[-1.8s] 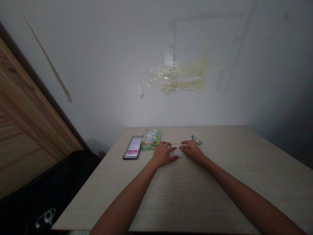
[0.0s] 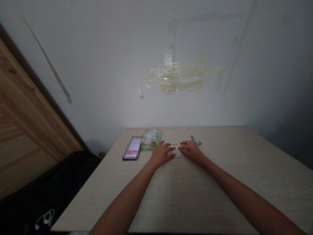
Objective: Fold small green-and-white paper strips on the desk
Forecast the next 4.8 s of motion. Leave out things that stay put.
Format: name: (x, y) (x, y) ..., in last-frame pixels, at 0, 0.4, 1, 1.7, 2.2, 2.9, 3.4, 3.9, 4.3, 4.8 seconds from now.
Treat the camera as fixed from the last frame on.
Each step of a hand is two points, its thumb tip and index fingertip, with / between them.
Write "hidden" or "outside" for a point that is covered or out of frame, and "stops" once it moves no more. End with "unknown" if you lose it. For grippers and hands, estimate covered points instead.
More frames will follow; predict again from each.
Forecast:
left hand: (175, 155)/(176, 149) (175, 155)/(176, 149) (175, 155)/(175, 149) (175, 154)/(175, 148) (176, 157)/(174, 149) (175, 156)/(175, 150) (176, 158)/(175, 152) (176, 154)/(175, 152) (176, 156)/(175, 152) (174, 155)/(169, 140)
right hand: (182, 149)/(179, 148) (182, 153)/(178, 153) (184, 159)/(182, 161) (182, 155)/(179, 150) (181, 156)/(178, 150) (181, 159)/(178, 150) (181, 157)/(177, 150) (181, 157)/(178, 150) (182, 151)/(181, 153) (187, 146)/(184, 139)

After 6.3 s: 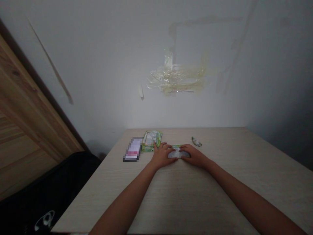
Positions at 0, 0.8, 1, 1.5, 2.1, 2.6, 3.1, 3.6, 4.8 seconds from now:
left hand: (177, 160)/(176, 151) (177, 157)/(176, 151) (176, 155)/(176, 152) (175, 152)/(175, 151) (174, 152)/(175, 149) (174, 152)/(174, 152) (174, 153)/(174, 153) (174, 152)/(174, 153) (177, 158)/(180, 155)
right hand: (183, 158)/(179, 152) (182, 158)/(179, 152) (182, 155)/(179, 153) (182, 152)/(182, 152) (182, 151)/(182, 145) (184, 152)/(179, 146) (182, 154)/(179, 152) (182, 153)/(178, 150) (183, 151)/(180, 147)

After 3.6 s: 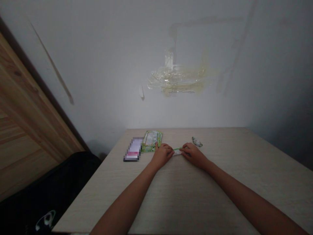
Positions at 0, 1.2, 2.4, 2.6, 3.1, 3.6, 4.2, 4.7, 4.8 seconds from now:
left hand: (175, 153)/(175, 153) (178, 159)/(181, 155) (175, 156)/(178, 153) stops

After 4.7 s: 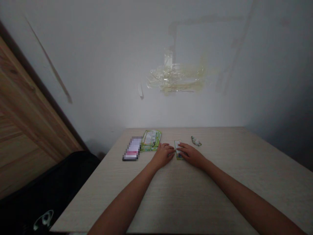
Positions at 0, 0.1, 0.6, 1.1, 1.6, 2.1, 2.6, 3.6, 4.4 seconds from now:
left hand: (174, 155)/(177, 152) (174, 155)/(177, 152) (174, 155)/(177, 152) (174, 154)/(176, 152) (174, 153)/(176, 152) (176, 152)/(176, 151) stops

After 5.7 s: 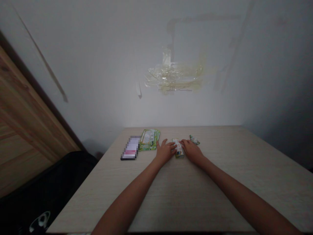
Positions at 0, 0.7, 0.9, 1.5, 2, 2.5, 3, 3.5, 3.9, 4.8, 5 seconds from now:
right hand: (182, 145)/(181, 143) (182, 146)/(181, 145) (182, 145)/(182, 145) (182, 146)/(180, 142) (182, 148)/(180, 146) (182, 150)/(180, 149) (184, 152)/(180, 152) (185, 155)/(181, 155) (184, 156)/(182, 158) (183, 159)/(183, 159) (182, 157)/(182, 156)

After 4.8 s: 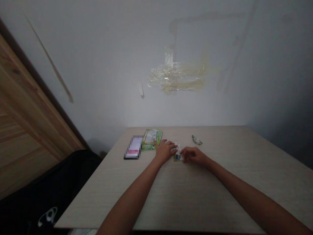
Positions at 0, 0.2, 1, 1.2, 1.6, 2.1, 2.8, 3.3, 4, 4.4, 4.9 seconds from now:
right hand: (185, 159)/(185, 159) (185, 157)/(185, 156) (184, 151)/(183, 150) (184, 148)/(183, 148) (183, 147)/(180, 144) (182, 147)/(179, 141) (184, 149)/(181, 147) (184, 153)/(183, 150) (186, 159)/(184, 156) (186, 158)/(184, 156) (182, 154)/(180, 146)

